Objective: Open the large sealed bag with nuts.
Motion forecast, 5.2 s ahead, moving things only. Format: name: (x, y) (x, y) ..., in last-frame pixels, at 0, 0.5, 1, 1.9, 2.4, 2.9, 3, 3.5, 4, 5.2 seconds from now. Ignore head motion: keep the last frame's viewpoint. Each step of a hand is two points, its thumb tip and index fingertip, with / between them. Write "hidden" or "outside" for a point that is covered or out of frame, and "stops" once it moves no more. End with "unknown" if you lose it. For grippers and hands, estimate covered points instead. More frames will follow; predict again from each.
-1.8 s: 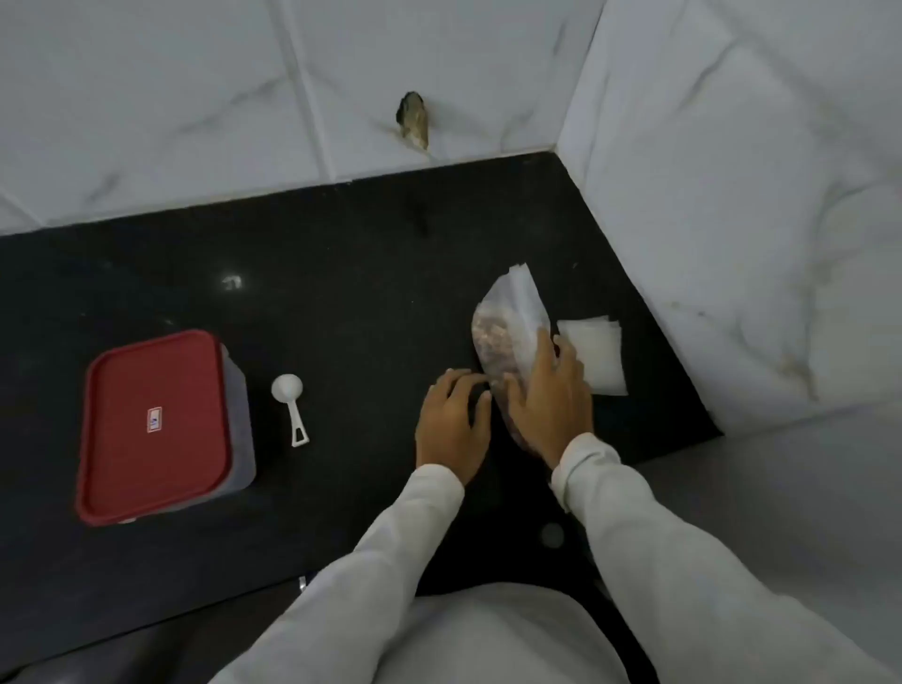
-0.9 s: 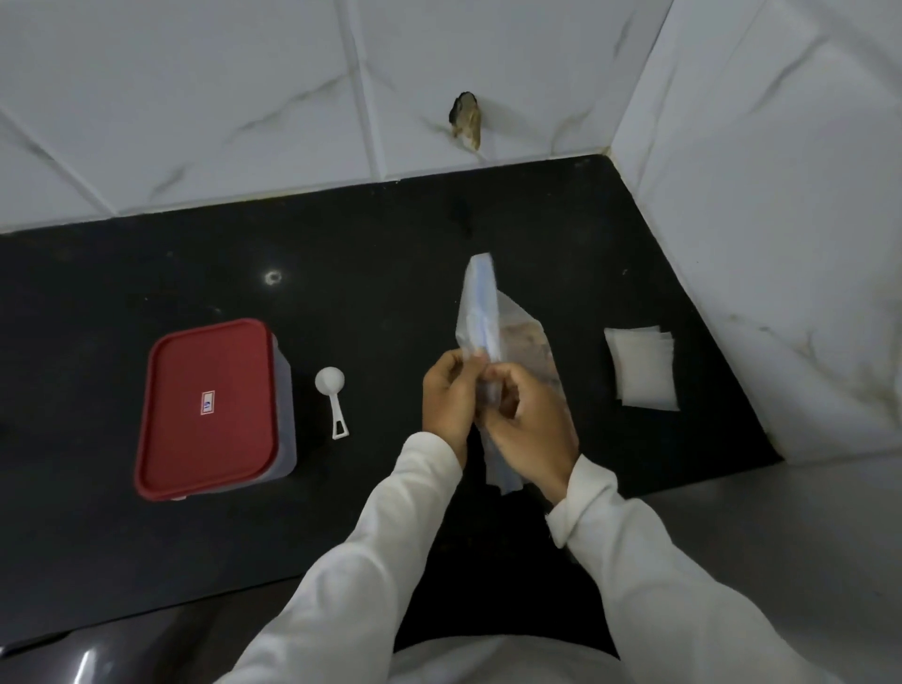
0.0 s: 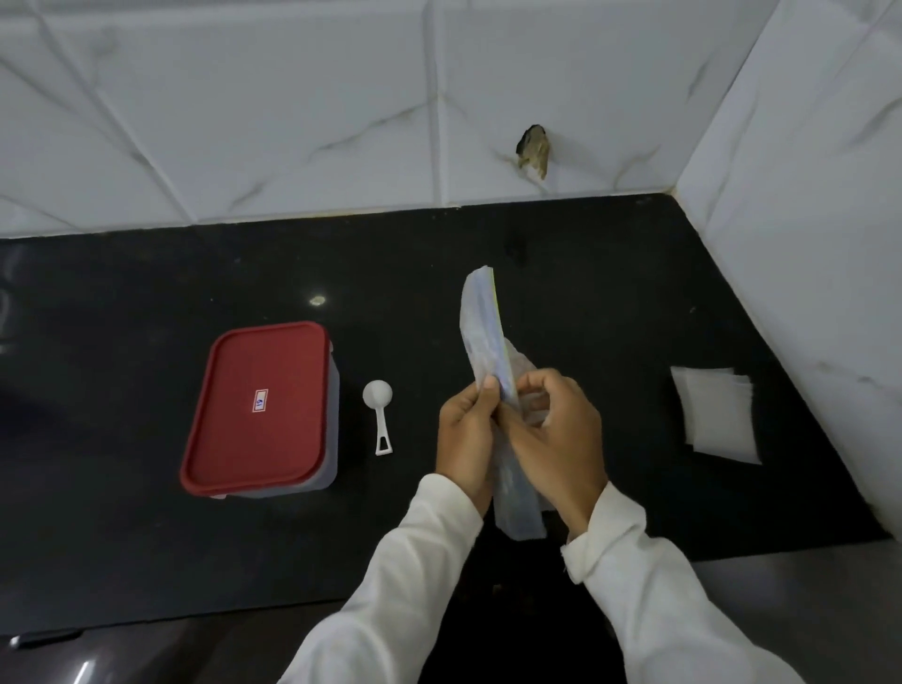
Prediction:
large zip bag of nuts: (500, 388) (513, 390) (507, 418) (518, 435) (524, 453) (513, 461) (514, 451) (519, 445) (518, 430) (518, 431)
left hand: (494, 381)/(519, 398) (482, 373)/(491, 393) (490, 401)/(489, 402) (429, 363)/(446, 349) (467, 389)/(499, 394) (461, 363)/(453, 382) (445, 355)/(446, 390) (424, 334)/(440, 337) (468, 431)/(476, 422) (465, 388)/(482, 383)
right hand: (492, 401)/(510, 389) (471, 433)/(471, 413) (491, 434)/(498, 432) (558, 392)/(542, 388) (556, 394)/(537, 428) (526, 460)/(556, 421) (554, 436)/(558, 420) (554, 419)/(553, 414) (564, 457)/(544, 437) (583, 404)/(561, 402)

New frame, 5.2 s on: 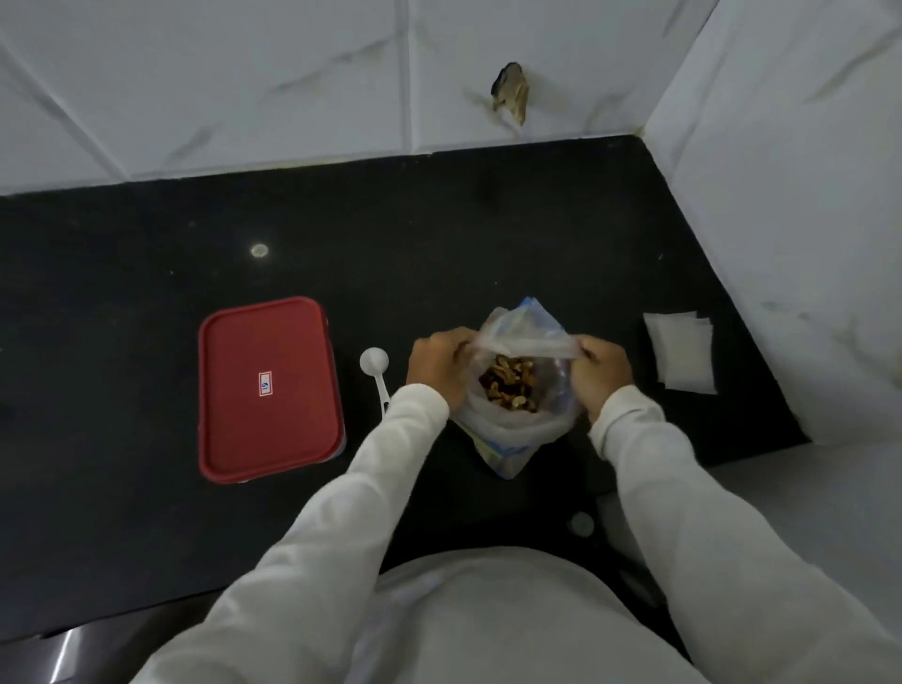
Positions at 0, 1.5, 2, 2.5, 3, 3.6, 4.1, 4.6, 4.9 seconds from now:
large zip bag of nuts: (516, 386) (528, 388) (530, 383) (543, 381) (551, 379) (533, 383) (543, 377) (537, 367) (549, 366)
left hand: (463, 350)/(478, 344) (466, 390)/(462, 388) (497, 461)/(499, 441) (504, 420)/(498, 414) (531, 380)/(481, 322) (501, 313)/(514, 318) (505, 307)/(487, 310) (488, 364)/(482, 361) (543, 402)/(484, 388)
right hand: (574, 357)/(553, 356) (564, 360)/(549, 359) (542, 441)/(543, 420) (561, 429)/(549, 410) (569, 368)/(595, 330) (536, 316)/(529, 310) (550, 325)/(554, 318) (568, 360)/(560, 344) (559, 377)/(592, 354)

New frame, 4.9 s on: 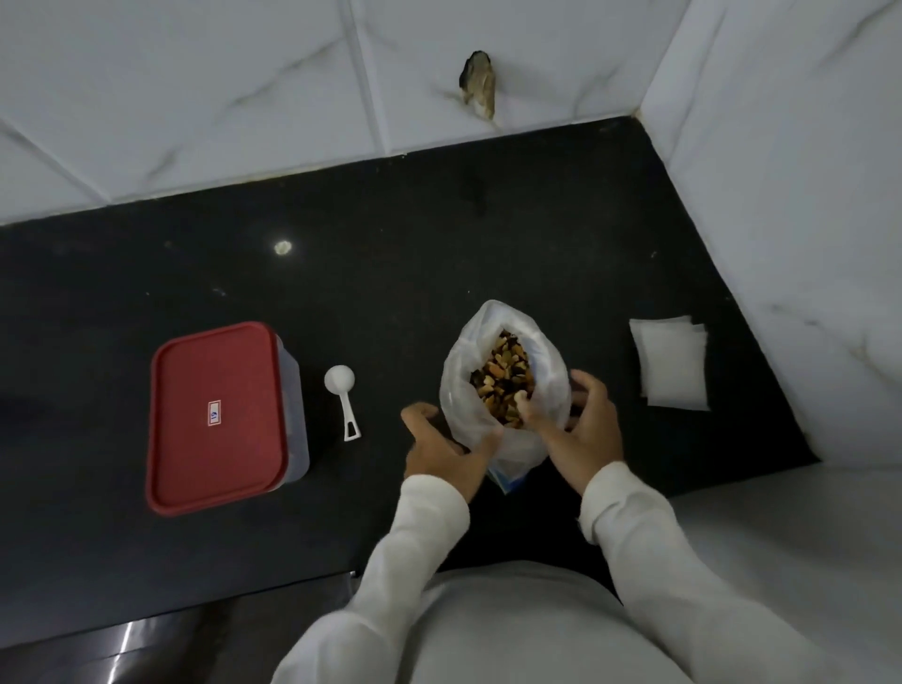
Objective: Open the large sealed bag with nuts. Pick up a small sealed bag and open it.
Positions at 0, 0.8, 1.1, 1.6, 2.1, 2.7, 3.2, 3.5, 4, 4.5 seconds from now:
large zip bag of nuts: (505, 389) (510, 359) (517, 358) (516, 348) stops
small clear zip bag: hidden hidden hidden hidden (688, 361) (701, 359) (683, 340) (534, 360) (396, 378) (397, 399)
left hand: (502, 426)/(443, 409) (491, 401)/(478, 384) (512, 397)/(465, 366) (666, 386)/(659, 366) (673, 381)/(654, 358) (676, 380)/(657, 360) (655, 316)/(632, 266) (500, 337)/(512, 330) (379, 392)/(385, 385) (387, 395)/(391, 386)
right hand: (519, 399)/(564, 370) (539, 395)/(544, 353) (541, 389)/(555, 357) (687, 372)/(714, 364) (687, 373)/(708, 358) (710, 360)/(715, 357) (704, 338)/(696, 341) (551, 354)/(545, 353) (380, 394)/(384, 376) (398, 400)/(396, 395)

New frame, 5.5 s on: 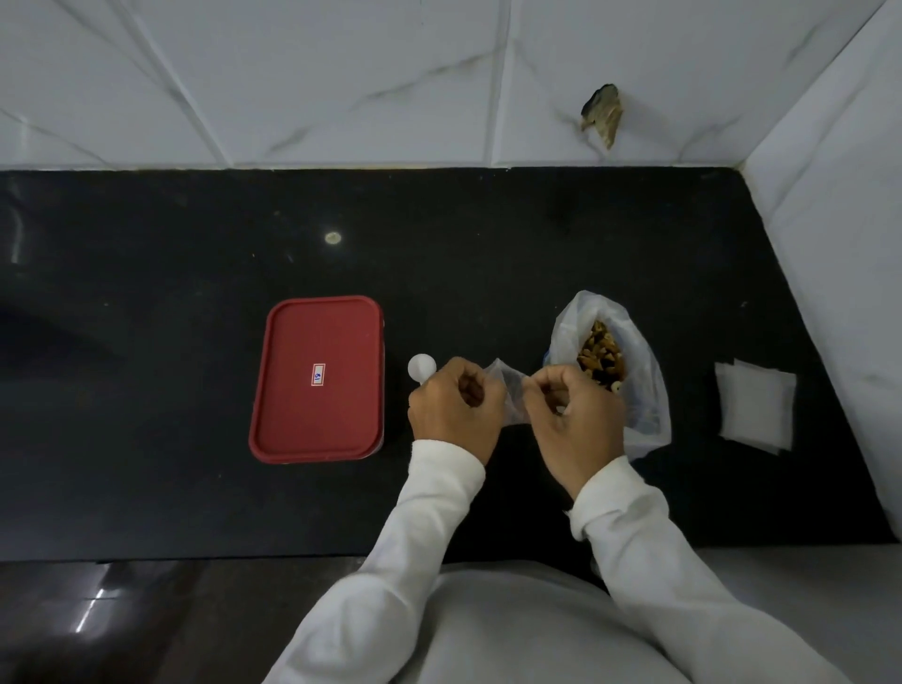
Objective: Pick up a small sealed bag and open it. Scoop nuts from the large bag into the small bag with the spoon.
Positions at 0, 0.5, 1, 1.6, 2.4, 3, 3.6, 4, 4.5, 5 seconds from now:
small clear zip bag: (509, 391) (520, 393) (525, 389) (495, 411) (436, 452) (449, 432) (510, 415) (530, 406) (539, 397) (557, 402)
white plastic measuring spoon: (421, 369) (421, 369) (421, 369) (421, 369) (424, 382) (488, 359) (667, 365) (649, 388) (609, 348) (610, 354)
left hand: (496, 376)/(490, 380) (507, 389)/(505, 365) (475, 344)/(488, 329) (479, 363)/(521, 386) (424, 420)/(445, 432) (436, 402)/(455, 412) (500, 386)/(515, 394) (518, 381)/(533, 391) (526, 367)/(538, 376) (543, 363)/(580, 374)
right hand: (525, 381)/(529, 383) (534, 389)/(548, 380) (529, 379)/(536, 364) (490, 402)/(497, 369) (415, 389)/(412, 361) (481, 350)/(479, 323) (671, 370)/(680, 344) (672, 391)/(660, 379) (636, 378)/(620, 352) (641, 409)/(625, 371)

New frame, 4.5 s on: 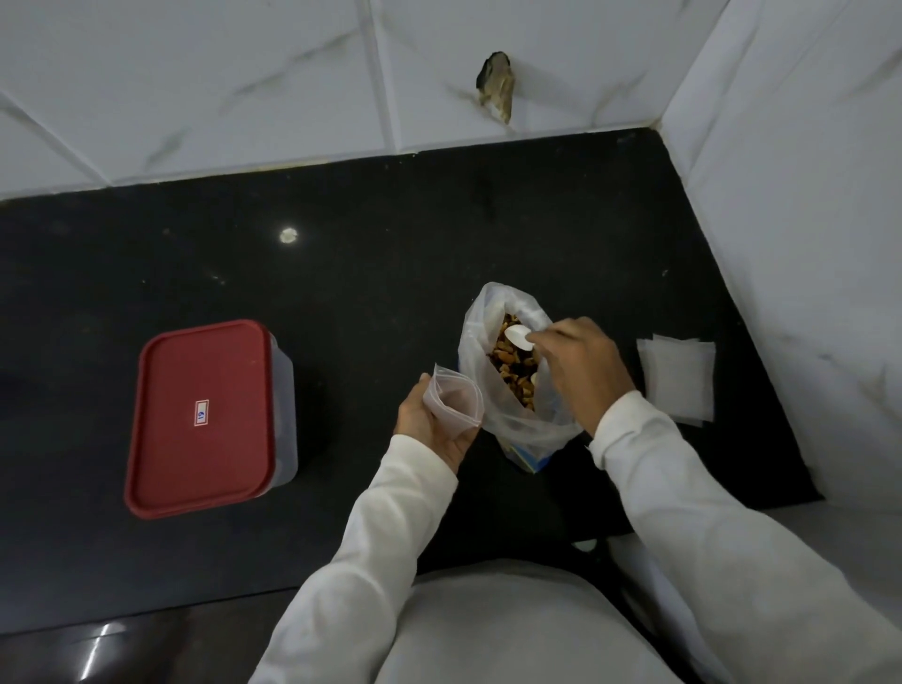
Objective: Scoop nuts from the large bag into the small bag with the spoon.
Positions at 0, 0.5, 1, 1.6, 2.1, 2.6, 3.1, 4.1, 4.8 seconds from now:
small clear zip bag: (454, 401) (465, 407) (474, 405) (471, 408) (469, 411) (474, 393) (478, 399) (477, 398) (473, 412)
white plastic measuring spoon: (524, 338) (527, 345) (526, 369) (523, 366) (522, 380) (538, 372) (507, 395) (468, 392) (524, 369)
left hand: (435, 372)/(455, 377) (447, 368)/(487, 374) (466, 371)/(485, 373) (463, 378)/(490, 375) (465, 372)/(491, 370) (457, 364)/(484, 368) (468, 372)/(477, 380) (459, 364)/(478, 376) (460, 385)/(475, 389)
right hand: (553, 367)/(534, 343) (561, 399)/(541, 362) (544, 396)/(527, 379) (525, 369)/(516, 365) (526, 374)/(517, 370) (560, 379)/(548, 367) (540, 390)/(524, 377) (502, 428)/(493, 402) (548, 402)/(537, 384)

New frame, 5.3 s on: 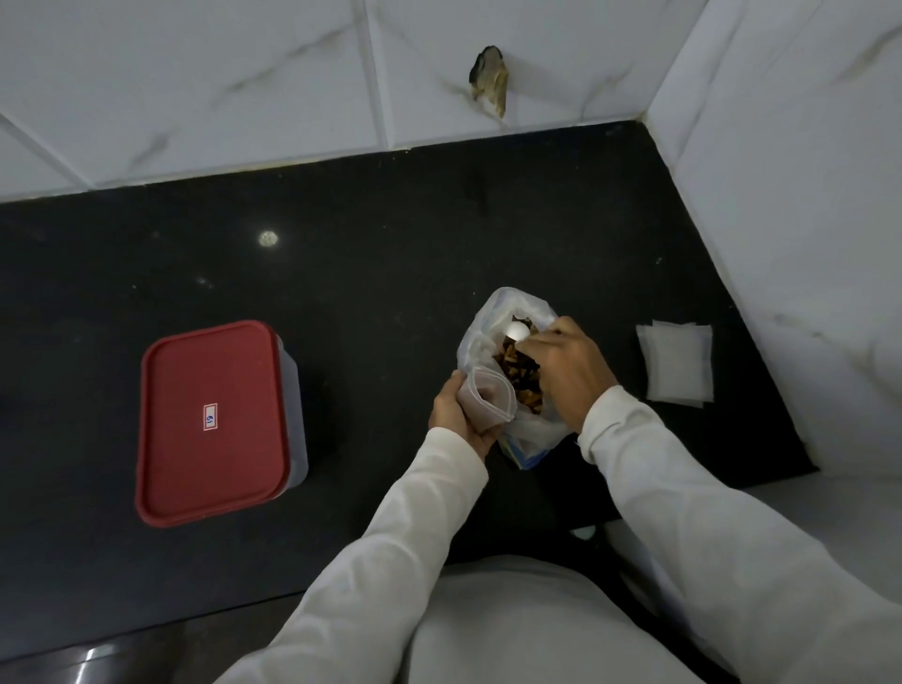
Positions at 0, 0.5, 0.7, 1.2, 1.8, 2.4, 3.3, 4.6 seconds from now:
white plastic measuring spoon: (520, 333) (529, 366) (527, 364) (548, 360) (529, 370) (488, 384) (534, 381) (573, 360)
right hand: (550, 381)/(530, 360) (541, 366)/(524, 367) (541, 360)/(527, 357) (571, 360)/(555, 355) (554, 367)/(535, 358) (515, 415)/(509, 390) (543, 388)/(529, 373) (598, 368)/(582, 357)

